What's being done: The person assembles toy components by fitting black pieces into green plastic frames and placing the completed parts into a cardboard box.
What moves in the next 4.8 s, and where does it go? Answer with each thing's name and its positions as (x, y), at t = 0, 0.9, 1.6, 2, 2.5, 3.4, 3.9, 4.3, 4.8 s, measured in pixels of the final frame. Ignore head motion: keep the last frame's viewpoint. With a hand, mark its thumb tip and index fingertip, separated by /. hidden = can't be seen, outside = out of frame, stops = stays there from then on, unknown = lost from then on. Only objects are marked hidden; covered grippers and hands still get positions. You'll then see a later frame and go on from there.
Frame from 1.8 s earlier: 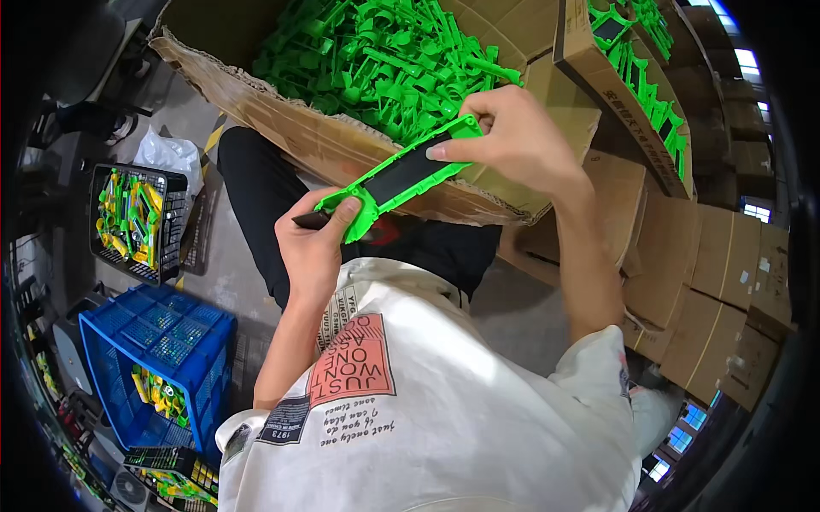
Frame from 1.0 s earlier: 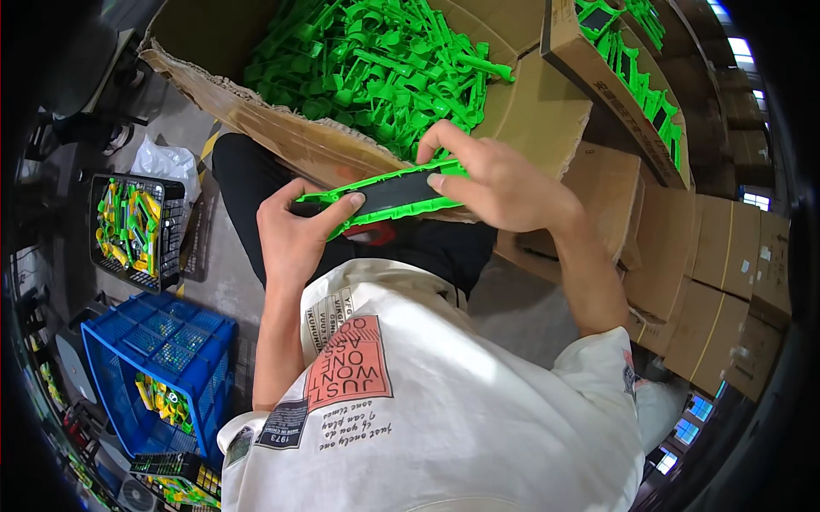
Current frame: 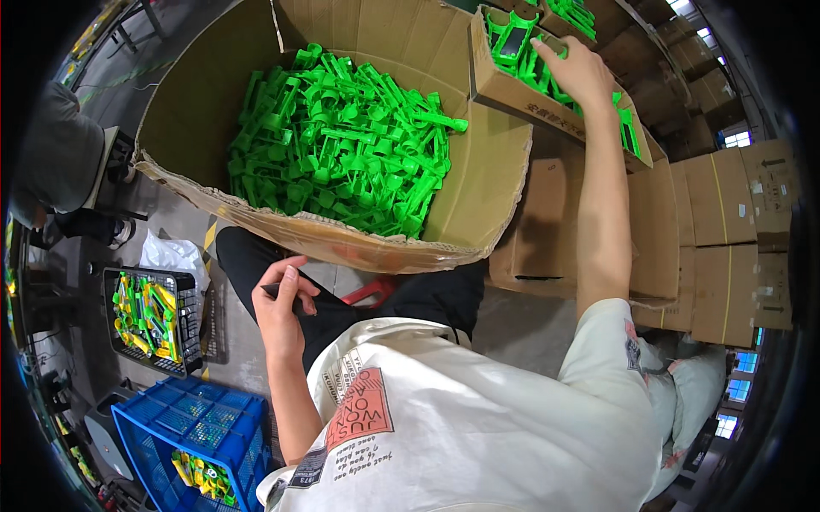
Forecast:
green plastic frame: hidden hidden hidden (347, 106) (377, 207) hidden hidden (359, 243) (330, 229)
black rectangular piece: hidden (326, 296) (322, 286) (319, 280) (309, 284) (279, 274) (299, 261) (287, 208) (359, 223)
black rectangular piece: (274, 291) (317, 277) (318, 291) (319, 300) (313, 319) (294, 295) (285, 282) (329, 267) (310, 267)
left hand: (290, 265)/(303, 258) (325, 275)/(330, 274) (314, 284)/(322, 277) (322, 281)/(327, 279) (306, 284)/(307, 282) (287, 274)/(280, 275) (317, 280)/(308, 265) (352, 259)/(352, 237) (325, 249)/(325, 254)
right hand: (540, 47)/(563, 45) (299, 89)/(334, 92) (336, 125)/(339, 118) (357, 102)/(358, 100) (362, 179)/(333, 192) (323, 270)/(323, 265) (340, 266)/(346, 256) (314, 214)/(338, 216) (358, 179)/(356, 159)

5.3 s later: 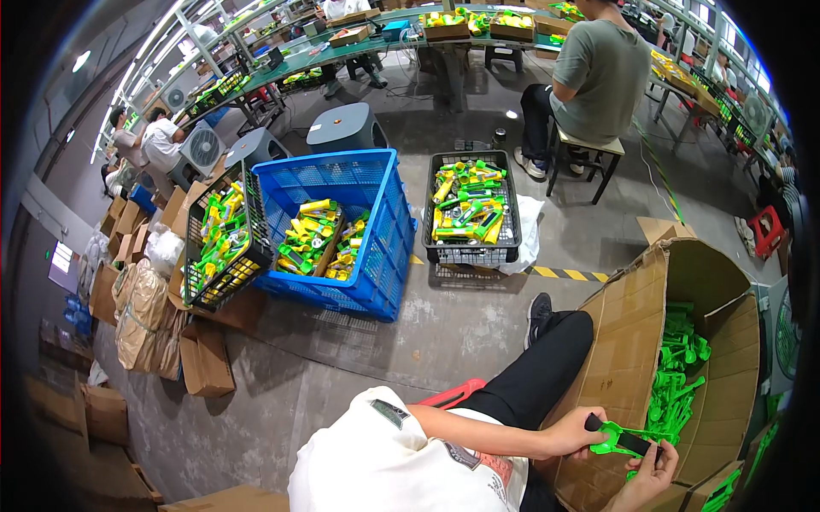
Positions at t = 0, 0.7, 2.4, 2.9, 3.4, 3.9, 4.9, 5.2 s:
black rectangular piece: (593, 422) (592, 421) (585, 412) (594, 409) (602, 412) (608, 407) (613, 392) (596, 361)
left hand: (609, 434)/(603, 433) (607, 432)/(601, 430) (603, 430)/(602, 427) (609, 433)/(601, 423) (615, 432)/(593, 412) (618, 431)/(600, 410) (621, 411)/(615, 405) (611, 362)/(604, 369)
right hand: (656, 443)/(662, 441) (658, 441)/(661, 432) (642, 447)/(648, 452) (637, 463)/(649, 473) (640, 459)/(652, 461) (640, 462)/(643, 472) (625, 475)/(644, 471) unknown

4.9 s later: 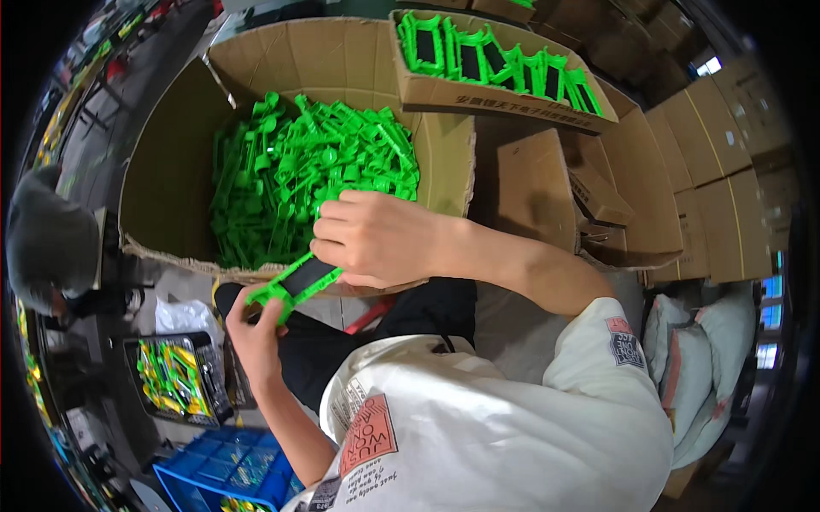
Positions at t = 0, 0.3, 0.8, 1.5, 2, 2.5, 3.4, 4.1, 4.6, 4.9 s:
green plastic frame: (301, 279) (485, 21) (499, 61) hidden hidden hidden hidden hidden hidden hidden
black rectangular piece: (306, 275) (487, 26) (500, 62) hidden hidden hidden hidden hidden hidden hidden
green plastic frame: hidden hidden hidden hidden hidden (250, 174) (300, 270) (312, 281) stops
black rectangular piece: (251, 310) (233, 321) (258, 330) (314, 321) (281, 340) (297, 331) (349, 303) (320, 270) (310, 283) (309, 290)
left hand: (272, 290)/(272, 291) (230, 304)/(244, 301) (263, 310)/(276, 313) (305, 310)/(309, 303) (277, 342)/(287, 343) (287, 325)/(282, 328) (336, 361)/(267, 292) (307, 303)/(313, 302) (317, 302)/(322, 310) (317, 302)/(322, 307)
right hand: (349, 269)/(341, 243) (469, 49)/(503, 66) (512, 64)/(515, 63) (316, 177)/(320, 175) (328, 196)/(320, 183) (279, 183)/(289, 177) (354, 301)/(324, 246) (327, 266)/(324, 223) (315, 271)/(316, 254) (315, 277)/(315, 265)

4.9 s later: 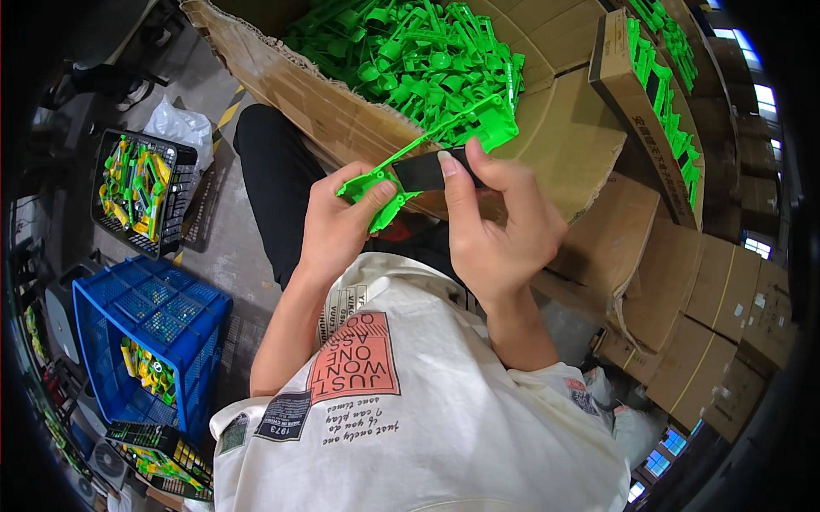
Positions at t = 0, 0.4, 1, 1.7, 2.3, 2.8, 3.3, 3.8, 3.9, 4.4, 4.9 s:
green plastic frame: (425, 156) (427, 160) (425, 160) (424, 157) (415, 161) (409, 157) (414, 153) (417, 150) (417, 153) (416, 145) (654, 65)
black rectangular piece: (436, 170) (429, 169) (440, 153) (430, 158) (426, 157) (419, 154) (427, 153) (431, 148) (432, 153) (436, 145) hidden
left hand: (396, 184)/(393, 192) (397, 184)/(393, 192) (399, 180)/(392, 191) (404, 167)/(391, 190) (393, 174)/(380, 190) (386, 164)/(363, 177) (396, 161)/(365, 177) (400, 156)/(360, 173) (404, 159)/(364, 175) (404, 151)/(369, 163) (350, 123)/(354, 99)
right hand: (452, 160)/(470, 149) (447, 156)/(462, 149) (465, 134)/(481, 128) (455, 140)/(472, 138) (498, 125)/(525, 104) (462, 146)/(503, 147) (471, 149)/(506, 147) (473, 143)/(506, 139) (472, 146)/(509, 141) (485, 156)/(506, 135) (668, 116)/(677, 124)

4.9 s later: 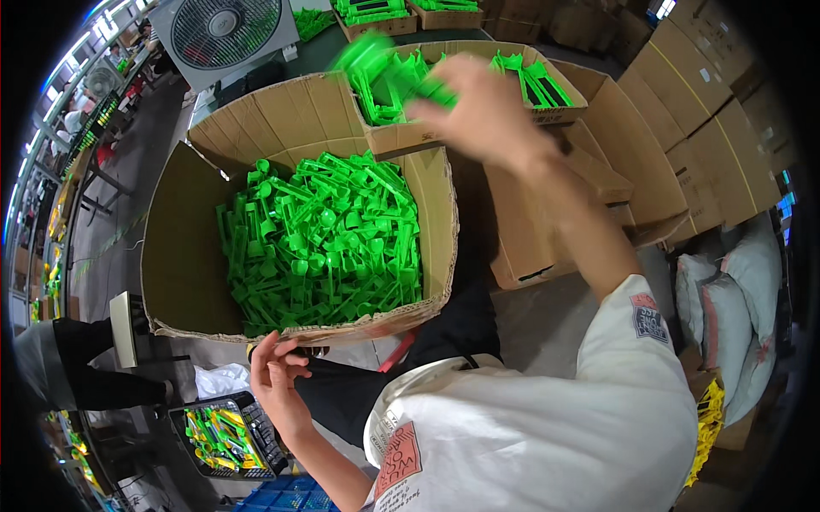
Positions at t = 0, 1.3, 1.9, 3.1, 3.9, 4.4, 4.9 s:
green plastic frame: (397, 74) (416, 101) stops
stack of black rectangular pieces: hidden (258, 82) (258, 82) (261, 79) (261, 79) (263, 76) (140, 114)
left hand: (276, 356)/(277, 332) (269, 113)/(262, 117) (263, 104)/(259, 95) (265, 95)/(263, 83) (267, 95)/(265, 84) (268, 94)/(268, 83) (134, 108)/(144, 109)
right hand: (416, 119)/(439, 101) (443, 264)/(455, 234) (424, 240)/(434, 230) (478, 292)/(490, 287) (524, 328)/(533, 326) (555, 353)/(560, 353) (604, 308)/(604, 306)

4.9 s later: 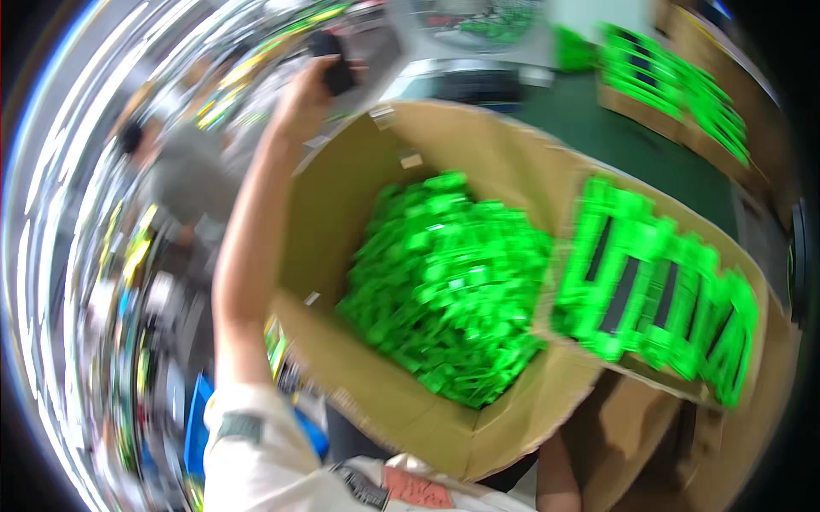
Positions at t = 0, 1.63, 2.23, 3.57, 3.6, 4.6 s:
stack of black rectangular pieces: (333, 61) (369, 403) (378, 388) (329, 417) (316, 416) (318, 436)
left hand: (321, 57)/(336, 62) (379, 401)/(380, 391) (381, 393)/(381, 386) (344, 431)/(347, 419) (332, 426)/(339, 417) (338, 443)/(332, 438)
right hand: outside (472, 295)/(482, 279) (478, 278)/(480, 261) (345, 429)/(349, 415) (342, 427)/(347, 415) (349, 422)/(366, 422)

